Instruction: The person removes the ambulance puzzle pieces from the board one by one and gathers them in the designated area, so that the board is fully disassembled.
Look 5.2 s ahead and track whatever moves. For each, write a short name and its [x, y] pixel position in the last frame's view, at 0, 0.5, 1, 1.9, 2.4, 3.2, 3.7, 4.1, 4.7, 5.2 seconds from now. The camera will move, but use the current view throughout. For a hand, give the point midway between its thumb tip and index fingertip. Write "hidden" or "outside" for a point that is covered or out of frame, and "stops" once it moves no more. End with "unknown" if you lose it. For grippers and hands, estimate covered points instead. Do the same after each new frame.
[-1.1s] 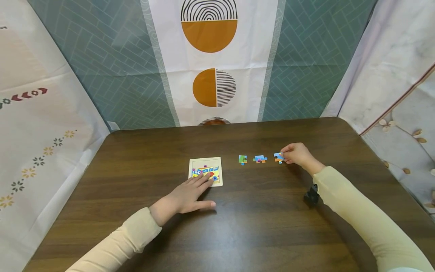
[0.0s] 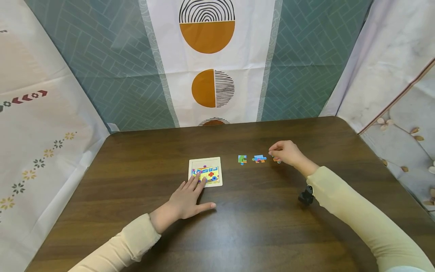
right hand: [268, 153] [255, 152] [237, 151] [215, 164] stops

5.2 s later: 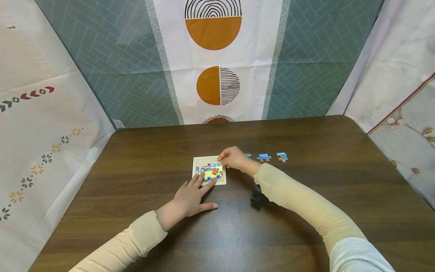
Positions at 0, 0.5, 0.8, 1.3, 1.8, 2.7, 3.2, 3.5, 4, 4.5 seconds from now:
ambulance puzzle piece with rear windows and red cross: [217, 166] [226, 161] [238, 159] [263, 160] [279, 169] [287, 172] stops
right hand: [217, 163] [226, 155] [238, 153] [264, 156] [280, 164] [288, 167] [289, 168] [289, 168] [281, 165] [261, 160]

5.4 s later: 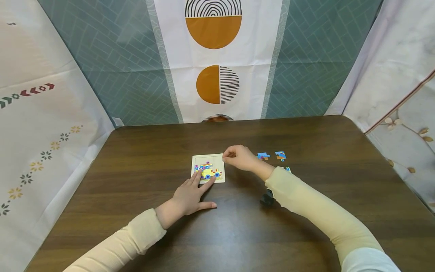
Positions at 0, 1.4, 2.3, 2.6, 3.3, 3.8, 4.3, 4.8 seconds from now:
yellow ambulance center puzzle piece with siren: [207, 167] [208, 167] [207, 167] [208, 166] [216, 163] [233, 161] [249, 164] [264, 169]
right hand: [221, 159] [205, 162] [205, 161] [206, 161] [214, 157] [232, 155] [249, 158] [264, 163]

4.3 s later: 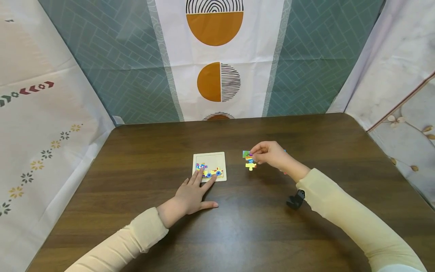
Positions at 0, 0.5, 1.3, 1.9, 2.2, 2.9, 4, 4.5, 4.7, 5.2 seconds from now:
yellow ambulance center puzzle piece with siren: [251, 162] [265, 167] [268, 168] stops
right hand: [251, 156] [265, 161] [267, 162] [267, 163] [264, 160] [235, 157] [203, 163] [201, 164] stops

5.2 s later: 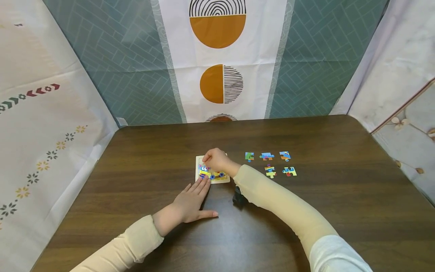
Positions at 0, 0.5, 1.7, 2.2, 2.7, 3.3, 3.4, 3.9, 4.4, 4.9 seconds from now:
ambulance puzzle piece with blue windshield and eyes: [203, 168] [204, 168] [220, 164] [236, 165] [249, 168] [253, 173] stops
right hand: [202, 164] [203, 164] [219, 159] [234, 159] [248, 161] [251, 167] [252, 167] [250, 163] [236, 164] [224, 166]

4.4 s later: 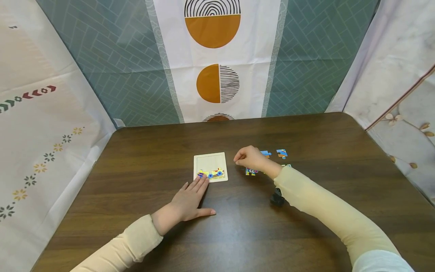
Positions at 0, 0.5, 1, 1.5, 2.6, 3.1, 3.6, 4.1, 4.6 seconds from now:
yellow corner puzzle piece with blue rear wheel: [220, 174] [220, 174] [220, 174] [220, 173] [226, 172] [239, 170] [253, 173] [268, 176] [283, 180]
right hand: [233, 162] [222, 165] [217, 166] [215, 167] [221, 164] [235, 163] [250, 167] [265, 169] [280, 173]

